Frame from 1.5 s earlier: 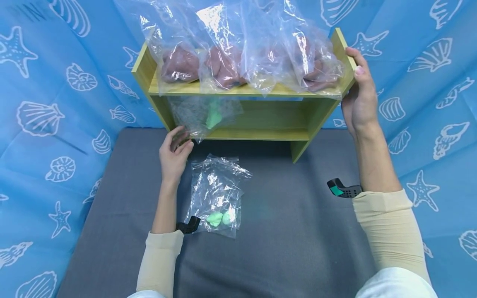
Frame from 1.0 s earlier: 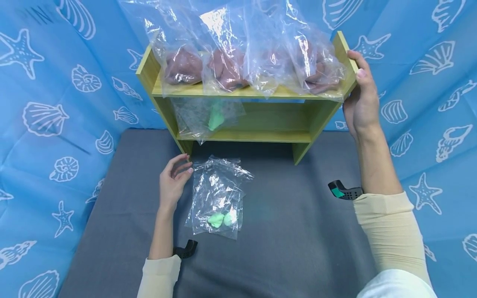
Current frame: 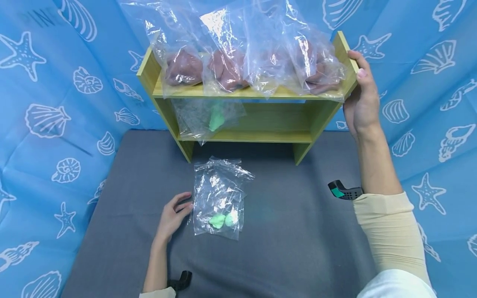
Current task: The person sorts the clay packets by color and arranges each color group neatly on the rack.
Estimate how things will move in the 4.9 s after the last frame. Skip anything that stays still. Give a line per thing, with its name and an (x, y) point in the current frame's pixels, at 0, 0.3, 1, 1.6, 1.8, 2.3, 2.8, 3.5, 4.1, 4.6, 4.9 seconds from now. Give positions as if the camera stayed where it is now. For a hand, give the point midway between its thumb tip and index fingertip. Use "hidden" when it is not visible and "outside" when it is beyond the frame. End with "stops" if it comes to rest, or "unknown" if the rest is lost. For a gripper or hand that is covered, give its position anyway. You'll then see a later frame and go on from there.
clear bag with leaf-shaped green clay: (219, 199) (219, 199) (218, 204) (221, 203) (226, 198) (231, 182) (234, 153) (238, 135) (237, 122) (241, 121) (242, 121)
left hand: (196, 199) (197, 201) (213, 211) (221, 212) (225, 208) (231, 200) (240, 174) (247, 145) (244, 121) stops

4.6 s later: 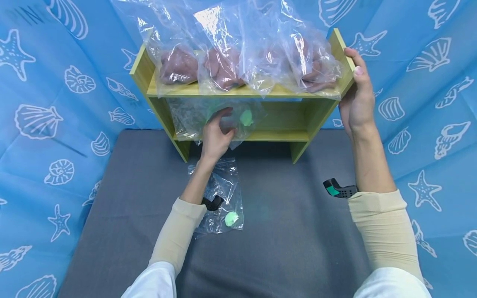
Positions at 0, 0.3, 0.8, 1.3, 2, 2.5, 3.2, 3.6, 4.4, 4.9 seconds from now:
left hand: (238, 118) (238, 118) (236, 122) (228, 139) (212, 175) (201, 195) (201, 202) (206, 202) (207, 201) (207, 197)

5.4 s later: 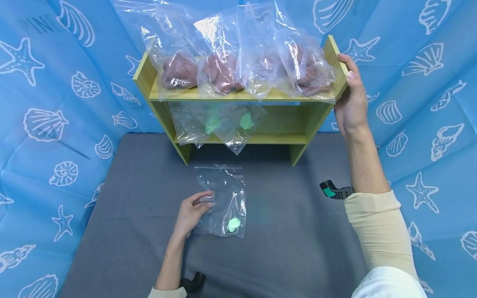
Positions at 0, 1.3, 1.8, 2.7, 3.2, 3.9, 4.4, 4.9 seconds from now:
clear bag with round green clay: (222, 201) (256, 155) (263, 138) (264, 131) (268, 130) (281, 132) stops
left hand: (216, 199) (261, 161) (269, 135) (262, 119) (258, 125) (276, 135) (272, 134) (265, 142)

